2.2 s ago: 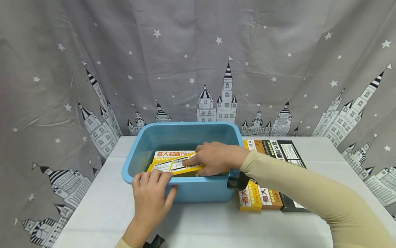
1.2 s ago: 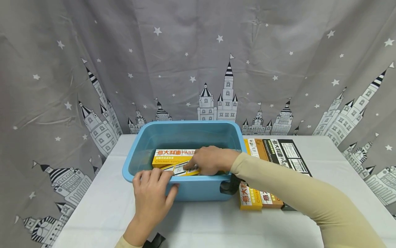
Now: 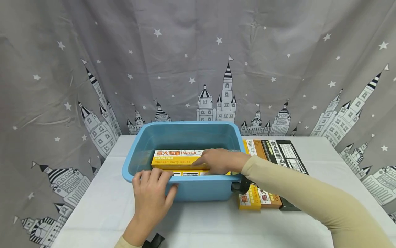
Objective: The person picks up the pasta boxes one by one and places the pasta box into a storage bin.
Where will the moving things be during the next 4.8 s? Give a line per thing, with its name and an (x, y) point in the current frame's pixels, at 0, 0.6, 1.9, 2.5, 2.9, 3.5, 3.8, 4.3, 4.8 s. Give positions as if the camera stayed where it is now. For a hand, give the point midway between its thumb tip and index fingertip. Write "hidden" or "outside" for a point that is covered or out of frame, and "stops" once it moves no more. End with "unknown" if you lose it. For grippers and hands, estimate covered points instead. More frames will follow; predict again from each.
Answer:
black pasta box with nutrition labels: (298, 169) (298, 169) (299, 171) (299, 173) (309, 177) (311, 177) (310, 177) (312, 168) (302, 133)
right hand: (191, 170) (235, 140) (285, 168) (289, 171) (303, 178) (303, 178) (303, 177) (305, 167) (295, 135)

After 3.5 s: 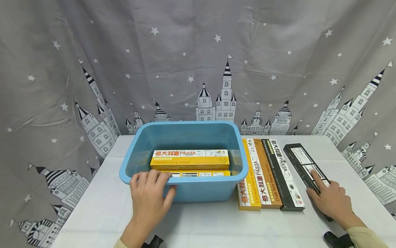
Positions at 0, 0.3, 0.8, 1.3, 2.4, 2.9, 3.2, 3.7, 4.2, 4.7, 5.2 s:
black pasta box with nutrition labels: (312, 177) (311, 177) (314, 168) (303, 133) (201, 130) (189, 145) (190, 147) (190, 148) (190, 151) stops
right hand: (304, 178) (304, 177) (306, 166) (295, 134) (197, 135) (179, 149) (180, 152) (186, 149) (191, 142) (224, 125) (272, 139)

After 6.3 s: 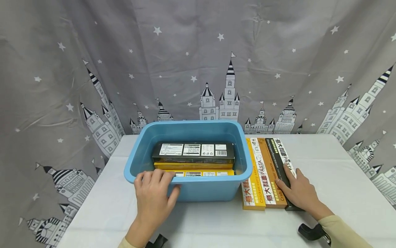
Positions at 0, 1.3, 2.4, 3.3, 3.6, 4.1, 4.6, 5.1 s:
black and white pasta box: (284, 171) (301, 179) (305, 153) (229, 133) (207, 147) (190, 159) (188, 165) (194, 164)
right hand: (273, 172) (295, 184) (299, 156) (223, 135) (201, 146) (179, 163) (176, 168) (185, 168)

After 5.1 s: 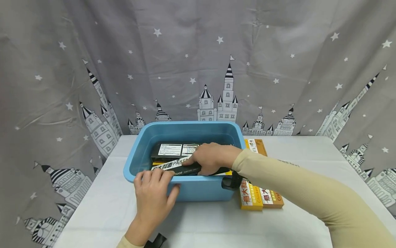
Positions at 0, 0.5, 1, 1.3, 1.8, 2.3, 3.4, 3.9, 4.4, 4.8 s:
black and white pasta box: (191, 165) (191, 166) (190, 171) (196, 184) stops
orange-brown pasta box: (270, 194) (270, 194) (270, 194) (270, 194) (270, 194) (270, 194) (280, 186) (282, 188) (302, 193) (306, 195)
left hand: (168, 178) (168, 179) (165, 179) (165, 179) (170, 195) stops
right hand: (182, 169) (183, 170) (179, 168) (192, 155) (260, 156) (273, 171) (257, 178) (260, 184) (288, 197) (291, 199)

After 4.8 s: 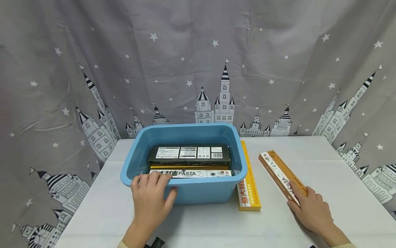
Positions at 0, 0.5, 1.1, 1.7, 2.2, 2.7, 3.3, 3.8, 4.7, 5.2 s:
orange-brown pasta box: (286, 180) (285, 177) (276, 135) (233, 131) (195, 150) (187, 167) (191, 171) (192, 174) stops
right hand: (281, 190) (283, 185) (275, 141) (231, 135) (194, 155) (181, 173) (184, 179) (187, 178) (226, 143) (247, 149)

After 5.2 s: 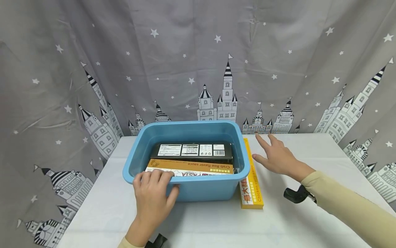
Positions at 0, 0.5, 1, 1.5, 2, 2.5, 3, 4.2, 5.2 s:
yellow and white pasta box: (251, 175) (251, 175) (252, 173) (272, 174) (275, 175) (276, 175) (279, 143) (187, 144) (189, 153)
right hand: (247, 145) (240, 164) (235, 174) (259, 178) (260, 179) (262, 176) (271, 146) (180, 150) (185, 151)

